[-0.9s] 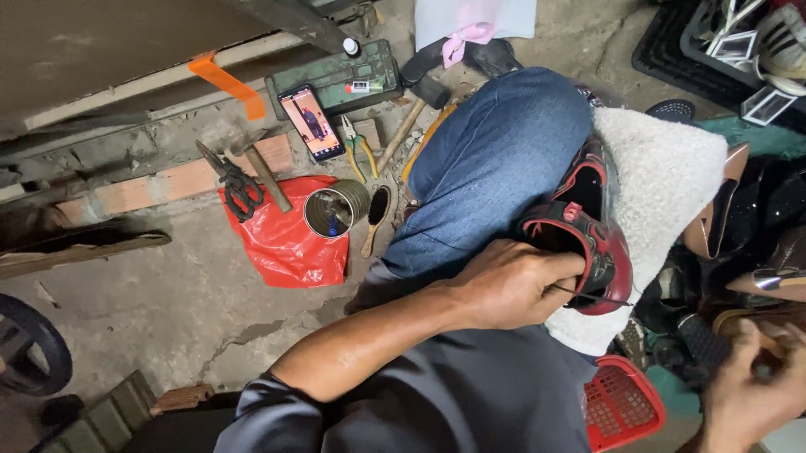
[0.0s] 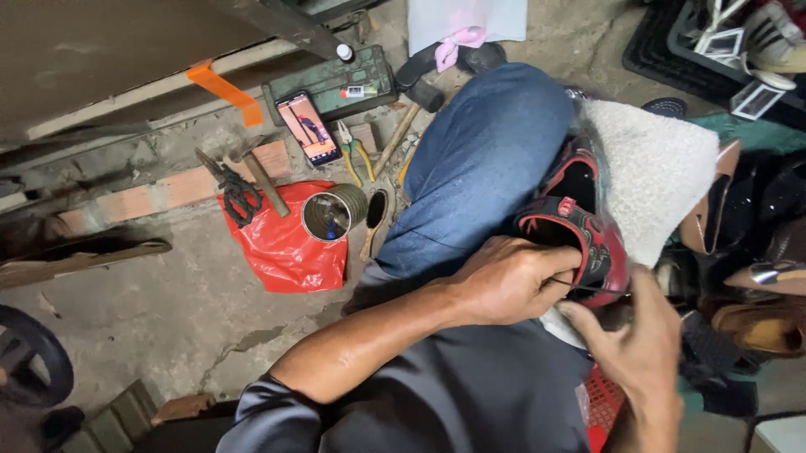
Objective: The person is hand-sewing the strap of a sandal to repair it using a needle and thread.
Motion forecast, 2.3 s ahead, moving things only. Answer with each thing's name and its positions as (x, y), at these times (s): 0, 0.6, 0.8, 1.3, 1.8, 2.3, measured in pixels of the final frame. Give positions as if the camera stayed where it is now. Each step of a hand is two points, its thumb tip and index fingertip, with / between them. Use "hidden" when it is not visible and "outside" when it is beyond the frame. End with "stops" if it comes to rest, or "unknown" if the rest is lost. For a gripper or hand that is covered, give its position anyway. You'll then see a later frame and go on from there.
black and red sandal: (579, 229) (584, 236) (575, 252) (598, 230) (599, 220) (614, 268)
sewing needle with thread: (562, 282) (488, 277) (404, 241) (266, 183) (268, 162) hidden
left hand: (560, 279)/(570, 275) (513, 291)/(524, 280) (408, 240)/(413, 229) (282, 202)/(290, 201) (290, 176)/(297, 173) (344, 169)/(345, 166)
right hand: (566, 309)/(623, 259) (658, 306)/(640, 286) (662, 302)/(637, 297) (673, 289)/(635, 292) (679, 292)/(645, 292) (700, 370)/(686, 324)

